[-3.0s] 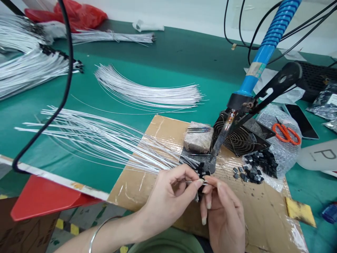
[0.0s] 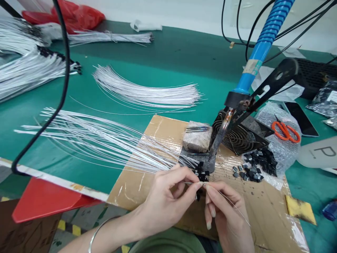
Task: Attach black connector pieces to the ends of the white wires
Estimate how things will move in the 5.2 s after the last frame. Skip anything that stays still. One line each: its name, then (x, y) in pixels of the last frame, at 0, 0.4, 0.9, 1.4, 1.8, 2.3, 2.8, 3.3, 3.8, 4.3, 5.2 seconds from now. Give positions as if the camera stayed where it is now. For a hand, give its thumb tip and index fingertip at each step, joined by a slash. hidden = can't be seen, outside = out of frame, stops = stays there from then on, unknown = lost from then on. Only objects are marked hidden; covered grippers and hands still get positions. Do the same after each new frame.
white wire pair: (108, 151) (109, 151) (108, 149) (109, 148) (109, 148) (110, 148) (112, 148) (114, 147) (114, 147) (115, 143) (119, 139)
small black connector: hidden hidden hidden (236, 176) (240, 180) (223, 181) (209, 179) (207, 180) (205, 177) (204, 169) (207, 159)
thin silver solder wire: (234, 205) (232, 207) (233, 202) (260, 218) (273, 226) (255, 209) (242, 201) (240, 201) (240, 207) (240, 213) (235, 197)
left hand: (197, 182)/(196, 193) (196, 181)/(197, 189) (197, 177)/(197, 184) (197, 176)/(195, 183) (198, 176)/(197, 183) (200, 175)/(200, 181) (204, 177)/(201, 183) (206, 177)/(202, 185) (206, 175)/(202, 181) (203, 167)/(201, 174) (205, 159)/(203, 164)
right hand: (209, 186)/(203, 192) (210, 186)/(204, 188) (231, 188)/(214, 182) (238, 176)/(239, 179) (241, 181)/(242, 177) (223, 178)/(222, 177) (213, 174)/(210, 175) (211, 175)/(207, 178) (226, 176)/(212, 170) (233, 181)/(226, 192) (221, 169)/(221, 184)

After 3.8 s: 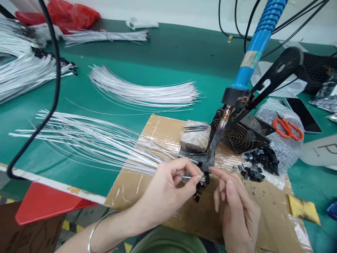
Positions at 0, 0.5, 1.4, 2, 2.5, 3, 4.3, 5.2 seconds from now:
white wire pair: (106, 150) (108, 146) (112, 141) stops
small black connector: (203, 179) (203, 170) (205, 159) stops
thin silver solder wire: (240, 210) (241, 216) (234, 200) (236, 199) (237, 200) (235, 201) (233, 201) (231, 200)
left hand: (204, 176)/(201, 183) (201, 168)/(199, 175) (203, 160)/(201, 165) (203, 159)/(202, 164) (203, 160)/(202, 164) (203, 160)/(201, 165) stops
right hand: (225, 178)/(211, 171) (233, 182)/(226, 194) (220, 171)/(220, 186) (220, 169)/(221, 184) (220, 168)/(222, 185) (219, 170)/(221, 184) (215, 171)/(217, 183) (214, 172)/(216, 182)

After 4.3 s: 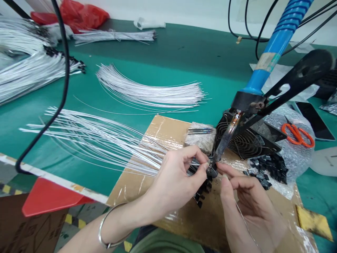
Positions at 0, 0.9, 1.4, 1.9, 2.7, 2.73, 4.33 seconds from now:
left hand: (207, 166)/(206, 171) (207, 166)/(206, 172) (205, 168)/(205, 172) (205, 168)/(205, 172) (205, 168)/(206, 173) (205, 168)/(206, 173) (169, 117)/(169, 117)
right hand: (220, 177)/(223, 190) (220, 178)/(221, 189) (219, 177)/(220, 188) (217, 178)/(219, 186) stops

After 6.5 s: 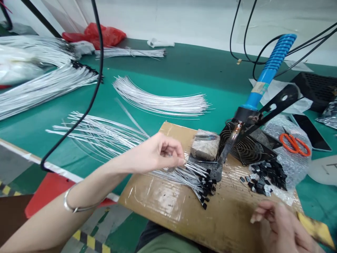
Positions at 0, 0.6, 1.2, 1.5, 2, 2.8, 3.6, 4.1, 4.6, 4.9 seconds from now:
thin silver solder wire: hidden (236, 223) (259, 233) (255, 234) (244, 221) (245, 219) (243, 219) (243, 220) (246, 215) (247, 216)
white wire pair: (145, 134) (142, 151) (130, 152) stops
left hand: (187, 164)/(179, 168) (194, 184)/(184, 188) (218, 193)/(208, 196) (218, 192)/(208, 195) (217, 188)/(209, 194) (213, 188)/(206, 196) (214, 184)/(209, 193) (212, 182)/(207, 191) (209, 187)/(204, 197) (208, 185)/(204, 196)
right hand: (264, 205)/(253, 205) (214, 194)/(211, 210) (243, 196)/(228, 205) (238, 193)/(221, 188) (218, 193)/(214, 190) (220, 193)/(212, 196) (221, 190)/(213, 188) (217, 191)/(213, 189) (219, 191)/(214, 196) (220, 190)/(214, 195)

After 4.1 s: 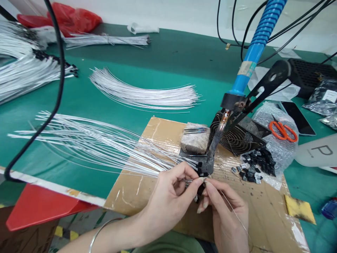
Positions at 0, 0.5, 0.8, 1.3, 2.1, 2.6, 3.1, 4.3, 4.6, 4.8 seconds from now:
thin silver solder wire: (234, 212) (236, 207) (237, 208) (231, 211) (259, 217) (247, 217) (239, 219) (237, 218) (247, 216) (248, 215)
small black connector: hidden hidden hidden hidden (232, 175) (214, 190) (210, 188) (209, 188) (217, 188) (217, 187)
right hand: (207, 185)/(204, 183) (208, 186)/(205, 191) (209, 185)/(205, 190) (208, 185)/(202, 185) (230, 178)/(231, 177) (217, 189)/(216, 184) (214, 192)/(210, 187) (214, 192)/(210, 188) (219, 187)/(219, 184) (219, 185)/(219, 183)

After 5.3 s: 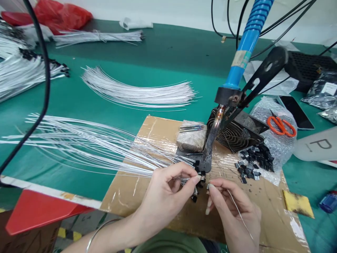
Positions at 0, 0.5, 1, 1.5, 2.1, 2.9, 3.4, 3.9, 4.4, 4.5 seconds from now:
thin silver solder wire: (240, 212) (240, 210) (238, 208) (237, 208) (235, 208) (232, 200) stops
white wire pair: (100, 151) (101, 151) (103, 151) (103, 152) (105, 144) (104, 141) stops
small black connector: (209, 187) (209, 184) (205, 183) (205, 183) (200, 171) (202, 159) stops
left hand: (198, 176)/(199, 183) (199, 176)/(199, 184) (204, 179)/(201, 188) (204, 179)/(201, 188) (200, 169)/(197, 176) (199, 159)/(199, 165) stops
right hand: (210, 184)/(209, 185) (211, 180)/(210, 181) (208, 179)/(208, 180) (208, 179)/(206, 180) (228, 179)/(222, 192) (216, 170)/(217, 187) stops

